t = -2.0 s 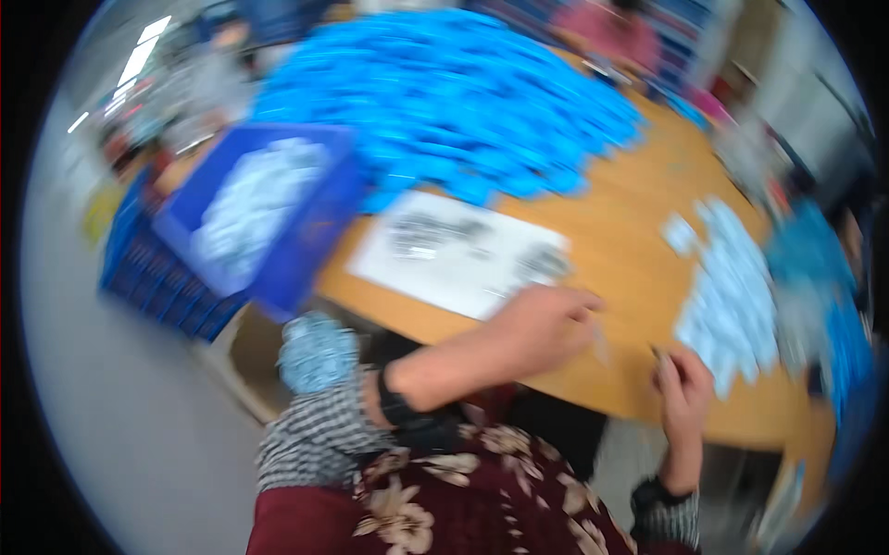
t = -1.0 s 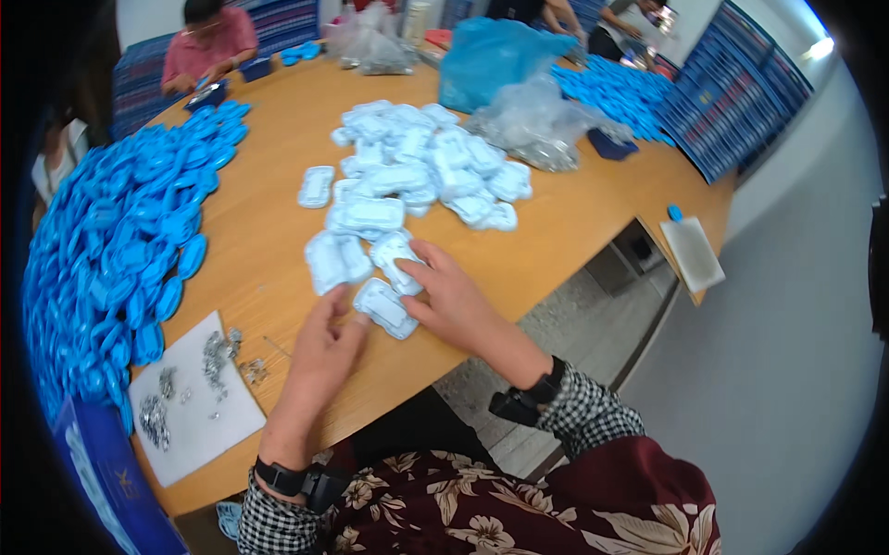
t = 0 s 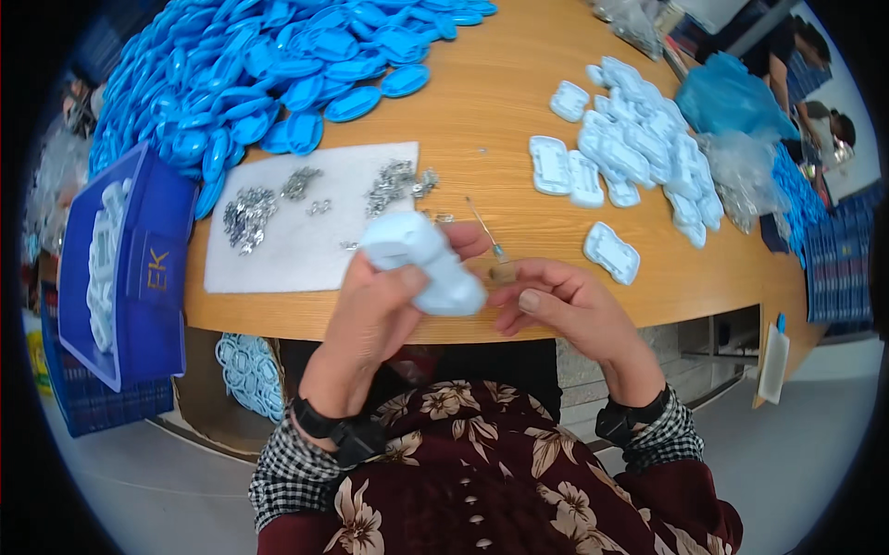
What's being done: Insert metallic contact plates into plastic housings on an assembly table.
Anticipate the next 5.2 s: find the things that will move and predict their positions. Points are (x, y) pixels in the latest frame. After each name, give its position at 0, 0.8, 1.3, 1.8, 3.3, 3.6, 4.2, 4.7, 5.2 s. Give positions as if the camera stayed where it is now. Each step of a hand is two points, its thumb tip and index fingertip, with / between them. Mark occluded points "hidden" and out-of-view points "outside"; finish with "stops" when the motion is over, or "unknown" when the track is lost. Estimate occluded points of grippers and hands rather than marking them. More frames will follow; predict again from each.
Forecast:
light blue plastic housing: (422, 262) (338, 299) (368, 274) (376, 275) (382, 297) (387, 300) (388, 298) (397, 297) (378, 299)
small metal contact plate: hidden hidden (441, 221) (412, 266) (382, 264) hidden hidden hidden hidden
left hand: (421, 271)/(436, 216) (341, 294)/(360, 251) (388, 259)/(388, 228) (406, 268)/(400, 229) (343, 246)/(405, 249) (350, 248)/(411, 259) (348, 248)/(407, 251) (360, 258)/(398, 246) (370, 271)/(398, 243)
right hand: (523, 292)/(499, 273) (473, 216)/(473, 205) (454, 228)/(462, 218) (425, 269)/(434, 263) (391, 272)/(394, 257) (389, 278)/(385, 266) (415, 286)/(374, 259) (387, 256)/(388, 253) (393, 268)/(384, 254)

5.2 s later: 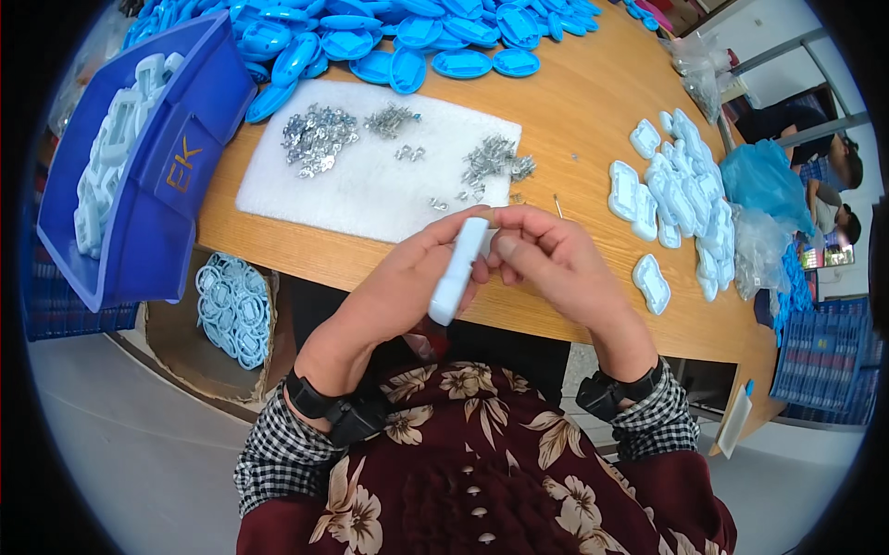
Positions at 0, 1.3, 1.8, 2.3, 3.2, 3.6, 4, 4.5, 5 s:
light blue plastic housing: (458, 271) (376, 257) (374, 251) (371, 239) (341, 239) (359, 243) (372, 242) (348, 241) (355, 254)
small metal contact plate: hidden hidden (431, 158) (435, 197) hidden hidden hidden hidden hidden
left hand: (463, 240)/(489, 218) (387, 226)/(407, 201) (350, 210)/(404, 199) (328, 198)/(393, 176) (318, 202)/(365, 180) (304, 192)/(384, 180) (371, 205)/(397, 183) (354, 213)/(369, 183) (362, 235)/(383, 196)
right hand: (495, 244)/(479, 226) (457, 169)/(457, 155) (442, 159)/(443, 156) (444, 199)/(447, 195) (508, 182)/(505, 168) (479, 204)/(478, 194) (480, 202)/(481, 192) (468, 184)/(469, 174) (375, 153)/(376, 147)

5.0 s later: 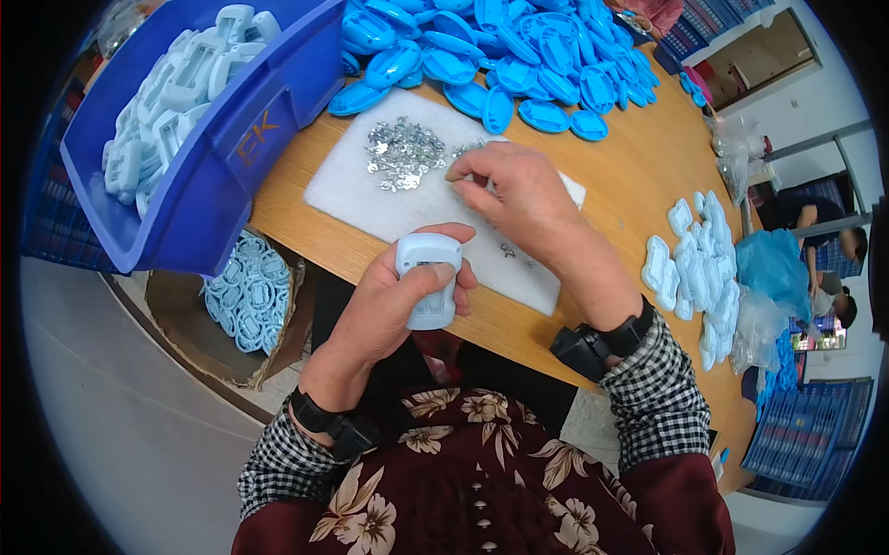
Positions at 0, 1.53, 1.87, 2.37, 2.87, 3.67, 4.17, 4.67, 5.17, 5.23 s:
light blue plastic housing: (429, 280) (421, 260) (421, 255) (436, 275) (448, 281) (447, 284) (463, 298) (465, 312) (444, 315) (446, 310)
small metal contact plate: hidden (463, 205) (464, 234) (458, 247) hidden hidden hidden hidden hidden hidden
left hand: (444, 265)/(464, 231) (436, 231)/(449, 206) (449, 234)/(446, 203) (414, 218)/(463, 222) (420, 226)/(472, 240) (419, 227)/(466, 232) (443, 242)/(481, 240) (464, 282)/(485, 245) (449, 272)/(496, 294) (445, 268)/(496, 286)
right hand: (463, 186)/(462, 180) (472, 205)/(477, 200) (478, 238)/(483, 230) (473, 252)/(480, 244) (481, 267)/(464, 239) (489, 292)/(467, 266) (488, 259)/(475, 253) (494, 285)/(482, 269) (488, 288)/(481, 267) (490, 284)/(486, 259)

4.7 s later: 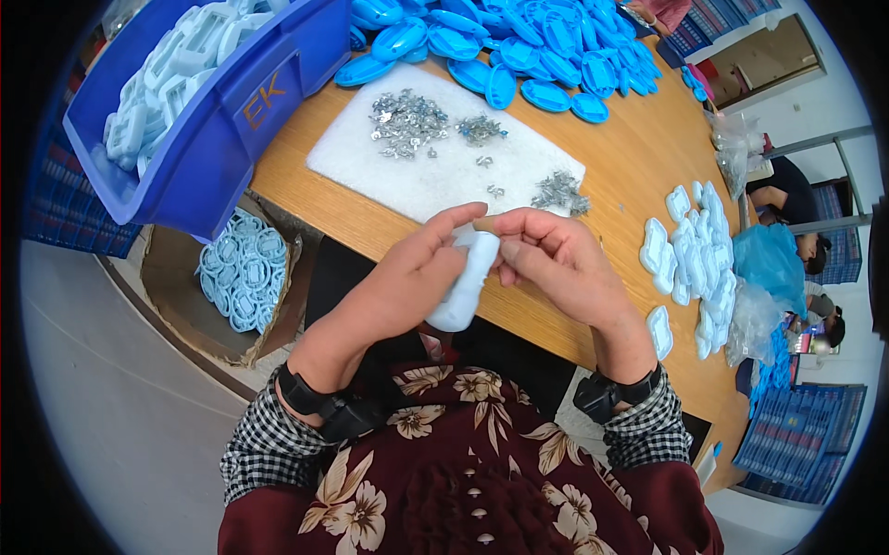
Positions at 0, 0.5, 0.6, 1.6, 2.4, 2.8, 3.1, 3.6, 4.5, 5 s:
light blue plastic housing: (464, 279) (443, 281) (445, 275) (435, 257) (443, 225) (465, 247) (466, 252) (470, 255) (472, 270) (462, 259)
small metal contact plate: hidden hidden hidden hidden (488, 231) (473, 213) hidden hidden hidden hidden
left hand: (464, 248)/(485, 214) (449, 238)/(496, 261) (446, 233)/(496, 253) (427, 206)/(477, 213) (458, 200)/(468, 176) (441, 194)/(492, 205) (444, 201)/(491, 212) (453, 204)/(491, 211) (478, 240)/(504, 214) (474, 229)/(523, 231)
right hand: (494, 250)/(483, 236) (488, 254)/(481, 235) (490, 250)/(487, 226) (500, 190)/(501, 181) (503, 234)/(511, 229) (491, 218)/(491, 212) (491, 233)/(492, 217) (509, 257)/(491, 213) (517, 251)/(500, 226) (536, 240)/(528, 225)

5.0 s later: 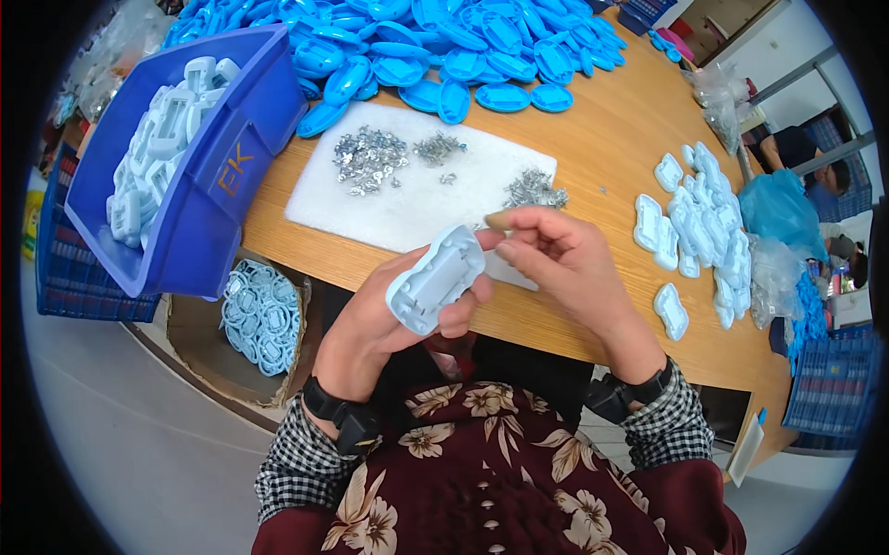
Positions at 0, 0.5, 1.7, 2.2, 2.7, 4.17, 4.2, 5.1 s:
light blue plastic housing: (436, 279) (420, 249) hidden hidden hidden hidden hidden hidden
left hand: (440, 248)/(493, 240) (412, 213)/(481, 203) (343, 187)/(351, 174) (317, 186)/(331, 183) (273, 215)/(265, 202) (400, 262)/(405, 283) (399, 260)/(404, 281) (391, 234)/(400, 250)
right hand: (503, 247)/(495, 233) (583, 295)/(582, 295) (618, 337)/(612, 328) (605, 350)/(599, 343) (611, 365)/(602, 361) (612, 336)/(621, 311) (611, 335)/(620, 310) (662, 325)/(681, 301)

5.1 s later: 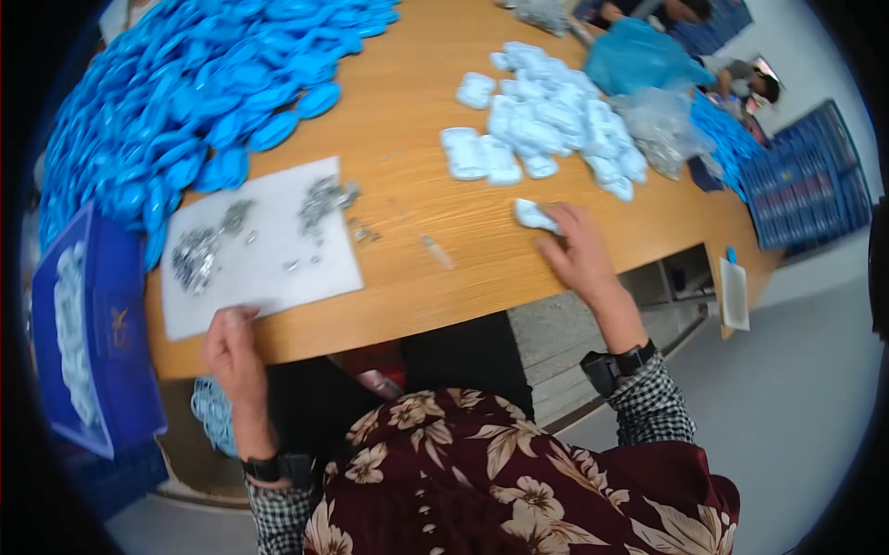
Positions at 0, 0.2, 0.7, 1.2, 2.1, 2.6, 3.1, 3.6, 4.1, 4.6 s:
light blue plastic housing: (538, 218) (546, 206) (263, 350) (256, 359) (252, 312) (310, 310) (327, 314) (335, 312) stops
small metal contact plate: hidden hidden hidden (292, 270) (299, 314) (327, 319) hidden hidden hidden hidden
left hand: (234, 311)/(253, 317) (240, 316)/(261, 318) (247, 331)/(267, 288) (210, 330)/(267, 304) (202, 297)/(246, 256) (281, 297)/(303, 260) (299, 303)/(330, 272) (311, 299)/(342, 282) stops
right hand: (544, 241)/(551, 208) (540, 227)/(538, 212) (352, 305)/(351, 291) (303, 267)/(301, 260) (301, 310)/(306, 312) (336, 319)/(339, 312) (340, 290)/(340, 278) (364, 311)/(345, 289) (369, 307)/(337, 287) (353, 291)/(347, 264)

